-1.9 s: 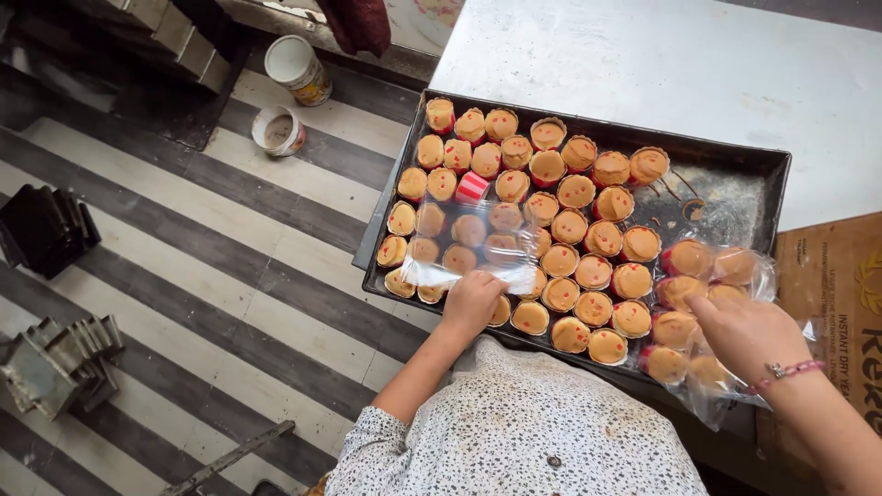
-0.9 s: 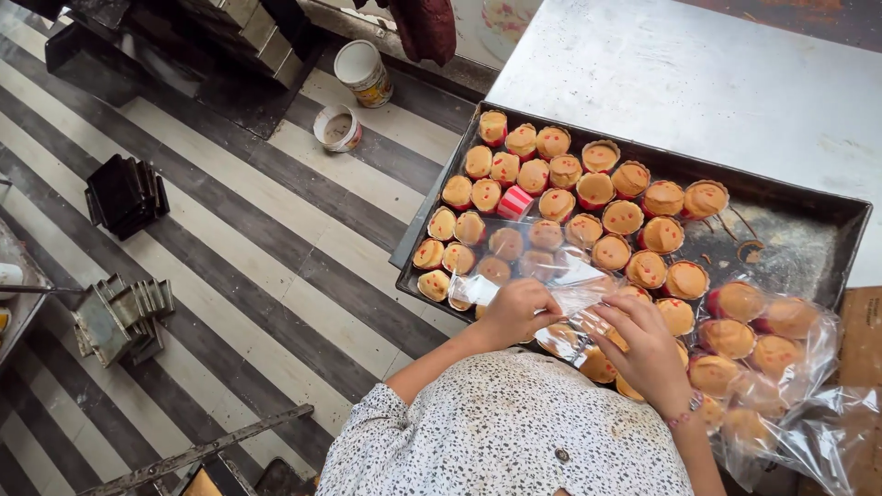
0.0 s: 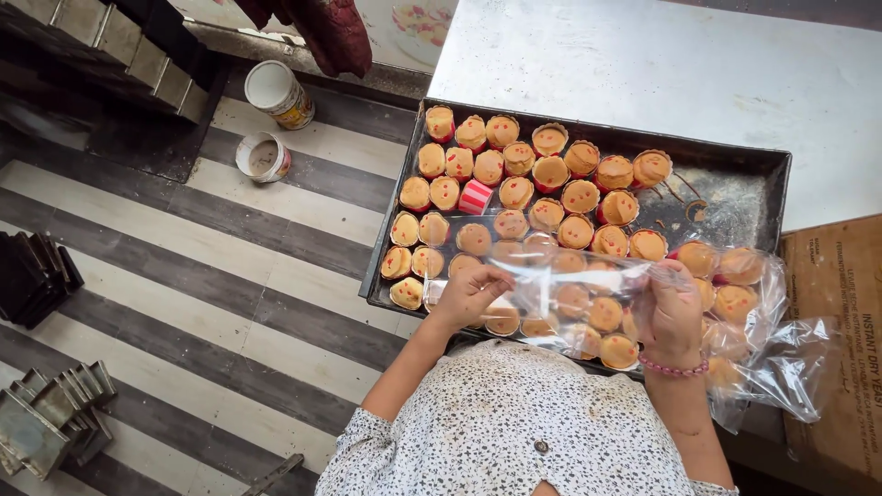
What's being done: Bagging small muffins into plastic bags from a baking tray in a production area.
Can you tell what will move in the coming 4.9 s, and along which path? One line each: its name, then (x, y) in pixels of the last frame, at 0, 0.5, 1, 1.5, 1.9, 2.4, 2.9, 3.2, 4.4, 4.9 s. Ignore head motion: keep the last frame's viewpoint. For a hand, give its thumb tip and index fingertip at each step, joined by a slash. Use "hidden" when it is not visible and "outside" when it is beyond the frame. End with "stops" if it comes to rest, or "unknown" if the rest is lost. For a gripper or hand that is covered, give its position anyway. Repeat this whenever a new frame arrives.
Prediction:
clear plastic bag: (576, 282) (568, 269) (560, 263) (570, 276) (553, 270) (581, 265) (559, 297) (561, 302) (555, 274) (556, 279)
left hand: (506, 288)/(513, 284) (503, 269)/(492, 267) (550, 309)/(529, 308) (511, 297)/(497, 299) (516, 280)/(505, 277) (550, 302)/(549, 295) (520, 287)/(526, 296) (518, 279)/(545, 286) (547, 302)/(557, 299) (552, 309)/(558, 307)
right hand: (662, 269)/(659, 269) (644, 260)/(673, 239) (538, 315)/(538, 298) (620, 303)/(630, 300) (633, 319)/(638, 311) (584, 297)/(603, 274) (597, 289)/(594, 282) (615, 295)/(613, 289) (597, 343)/(587, 320) (663, 309)/(661, 308)

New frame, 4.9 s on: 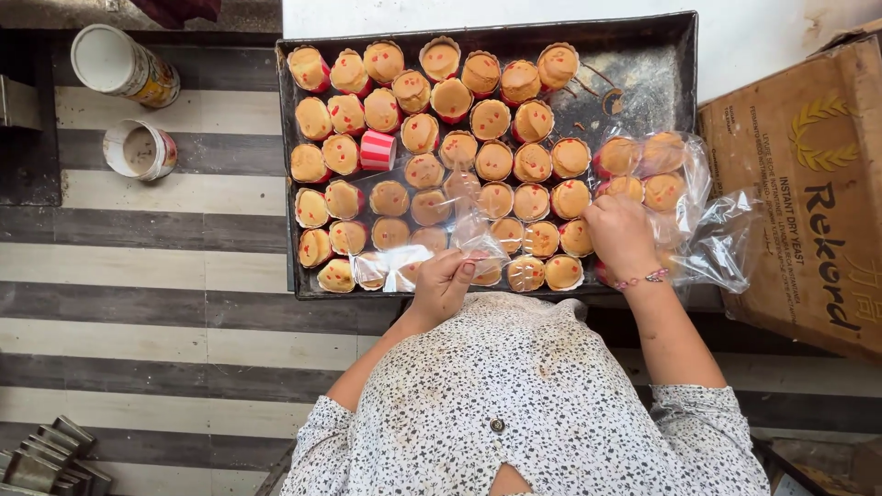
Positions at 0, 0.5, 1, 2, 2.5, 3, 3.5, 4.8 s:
clear plastic bag: (471, 227) (464, 223) (463, 217) (486, 163) (496, 169) (494, 196) (482, 212) (533, 199)
muffin in red striped cup: (571, 198) (566, 200) (568, 199) (499, 207) (535, 196) (515, 211) (501, 232) (535, 173)
muffin in red striped cup: (577, 237) (570, 240) (570, 239) (544, 250) (529, 257) (533, 267) (514, 280) (522, 218)
left hand: (473, 263)/(481, 256) (473, 262)/(481, 254) (472, 260)/(481, 253) (507, 251)/(510, 235) (489, 257)/(479, 234) (495, 276)/(495, 266) (490, 256)/(485, 250) (538, 297)/(548, 278)
right hand: (590, 219)/(588, 219) (583, 218)/(581, 220) (582, 217)/(580, 218) (513, 242)/(513, 232) (539, 229)/(548, 226) (535, 239)/(542, 233) (526, 251)/(526, 243) (549, 195)/(557, 192)

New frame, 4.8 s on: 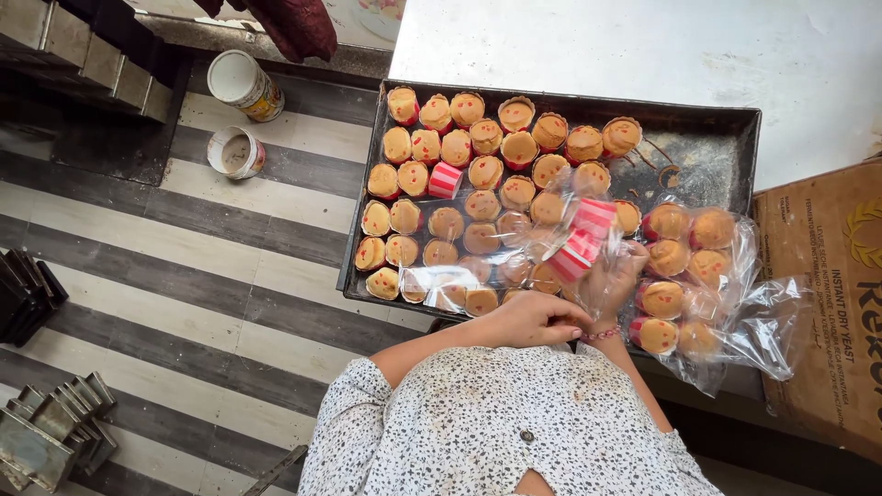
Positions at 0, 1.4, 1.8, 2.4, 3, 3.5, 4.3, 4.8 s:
clear plastic bag: (586, 245) (748, 150) (736, 172) (741, 167) (749, 150) (752, 158) (740, 184) (740, 184)
clear plastic bag: hidden hidden hidden hidden hidden hidden (493, 241) (515, 249)
muffin in red striped cup: (594, 220) hidden (724, 153) (735, 148) (748, 148) (732, 154) (722, 170) (722, 170)
muffin in red striped cup: (575, 256) (724, 167) (715, 192) (712, 187) hidden hidden (714, 205) (714, 205)
left hand: (575, 336)/(587, 321) (520, 311)/(529, 279) (517, 308)/(524, 273) (516, 306)/(522, 275) (518, 309)/(526, 280) (496, 301)/(500, 277) (494, 305)/(493, 264) (497, 292)/(493, 256)
right hand: (601, 246)/(609, 245) (747, 120)/(758, 109) (731, 154)/(738, 139) (780, 140)/(767, 137) (680, 159)/(672, 162) (704, 199)/(697, 191) (586, 266)/(581, 243) (580, 283)/(608, 247)

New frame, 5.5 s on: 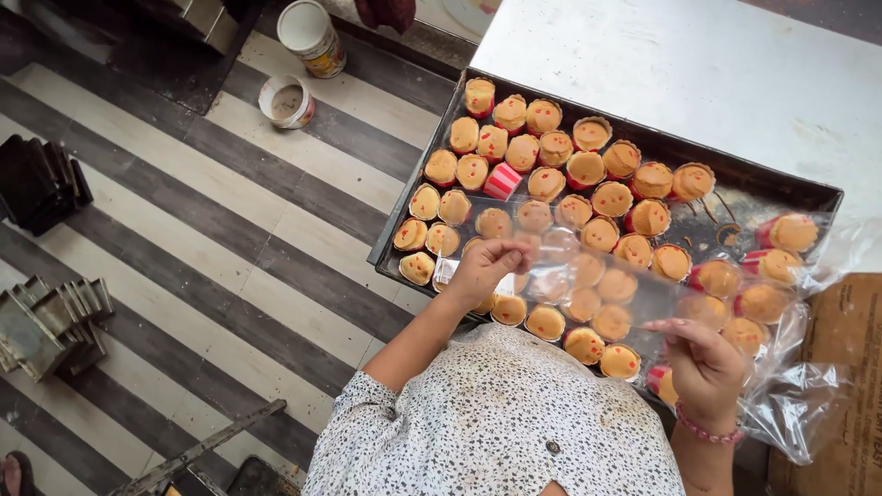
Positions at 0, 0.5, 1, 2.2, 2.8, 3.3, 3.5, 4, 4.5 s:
clear plastic bag: (593, 282) (580, 275) (563, 274) (569, 300) (573, 271) (542, 259) (536, 264) (515, 262) (519, 260)
left hand: (515, 252)/(527, 246) (496, 247)/(502, 251) (502, 247)/(487, 259) (535, 283)/(534, 295) (576, 332)/(578, 336) (514, 276)/(524, 290) (506, 277)/(516, 291) (493, 276)/(504, 289) (496, 275)/(507, 288)
right hand: (670, 340)/(670, 326) (649, 315)/(648, 301) (640, 306)/(655, 279) (617, 299)/(616, 284) (579, 302)/(580, 268) (622, 285)/(614, 273) (695, 214)/(690, 206) (726, 191)/(708, 171) (707, 204)/(705, 206)

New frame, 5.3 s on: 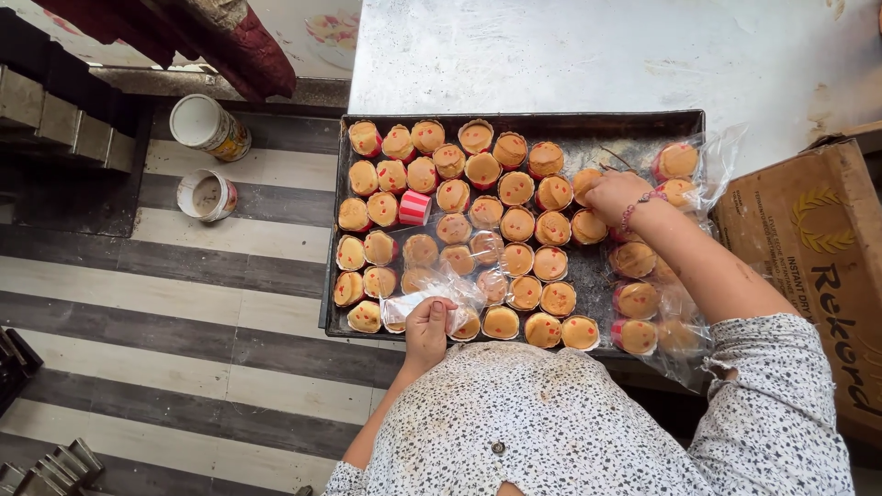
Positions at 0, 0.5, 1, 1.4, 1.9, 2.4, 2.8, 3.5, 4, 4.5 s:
clear plastic bag: (452, 284) (454, 284) (461, 279) (476, 265) (454, 218) (467, 230) (481, 234) (499, 229) (496, 251) (517, 248)
muffin in red striped cup: (587, 186) (588, 186) (584, 182) (550, 226) (475, 279) (488, 277) (499, 276) (508, 266) (523, 260) (539, 239)
muffin in red striped cup: (588, 226) (588, 226) (588, 223) (575, 268) (492, 314) (488, 323) (498, 316) (505, 308) (520, 300) (531, 271)
left hand: (439, 304)/(455, 310) (439, 303)/(455, 309) (443, 297)/(459, 303) (451, 272)/(454, 268) (476, 257)/(479, 248) (498, 301)/(503, 291) (470, 260)/(471, 251) (500, 295)/(501, 264) (503, 321)/(494, 299) (508, 295)/(502, 287)
right hand: (599, 211)/(598, 207) (599, 205)/(598, 207) (592, 203)/(595, 205) (586, 248)/(580, 237) (505, 297)/(502, 294) (503, 309)/(504, 303) (515, 301)/(518, 295) (523, 291)/(524, 287) (538, 279)/(539, 276) (552, 256)/(556, 255)

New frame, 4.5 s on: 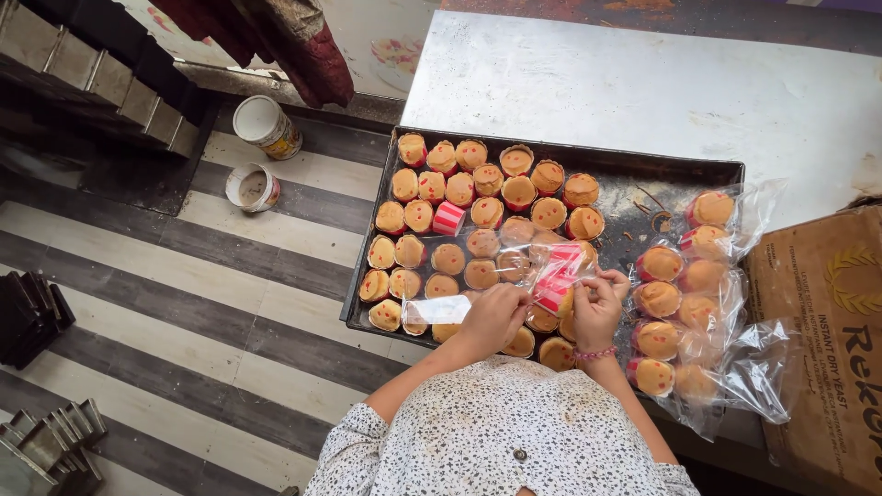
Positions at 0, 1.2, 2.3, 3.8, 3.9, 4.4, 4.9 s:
clear plastic bag: (544, 269) (520, 272) (528, 269) (549, 269) (555, 272) (559, 269) (552, 290)
muffin in red striped cup: (568, 260) (549, 270) (536, 277) (553, 264) (562, 265) (573, 258) (559, 268)
muffin in red striped cup: (555, 292) (543, 315) (527, 322) (543, 301) (550, 302) (554, 293) (535, 283)
left hand: (530, 310)/(526, 301) (504, 312)/(500, 294) (523, 299)/(522, 270) (545, 330)/(550, 322) (542, 333)/(551, 324) (539, 330)/(530, 324) (584, 373)/(570, 362)
right hand: (577, 283)/(581, 282) (561, 305)/(557, 295) (539, 306)/(546, 300) (557, 299)/(563, 288) (564, 297)/(571, 288) (573, 289)/(578, 283) (548, 287)/(565, 287)

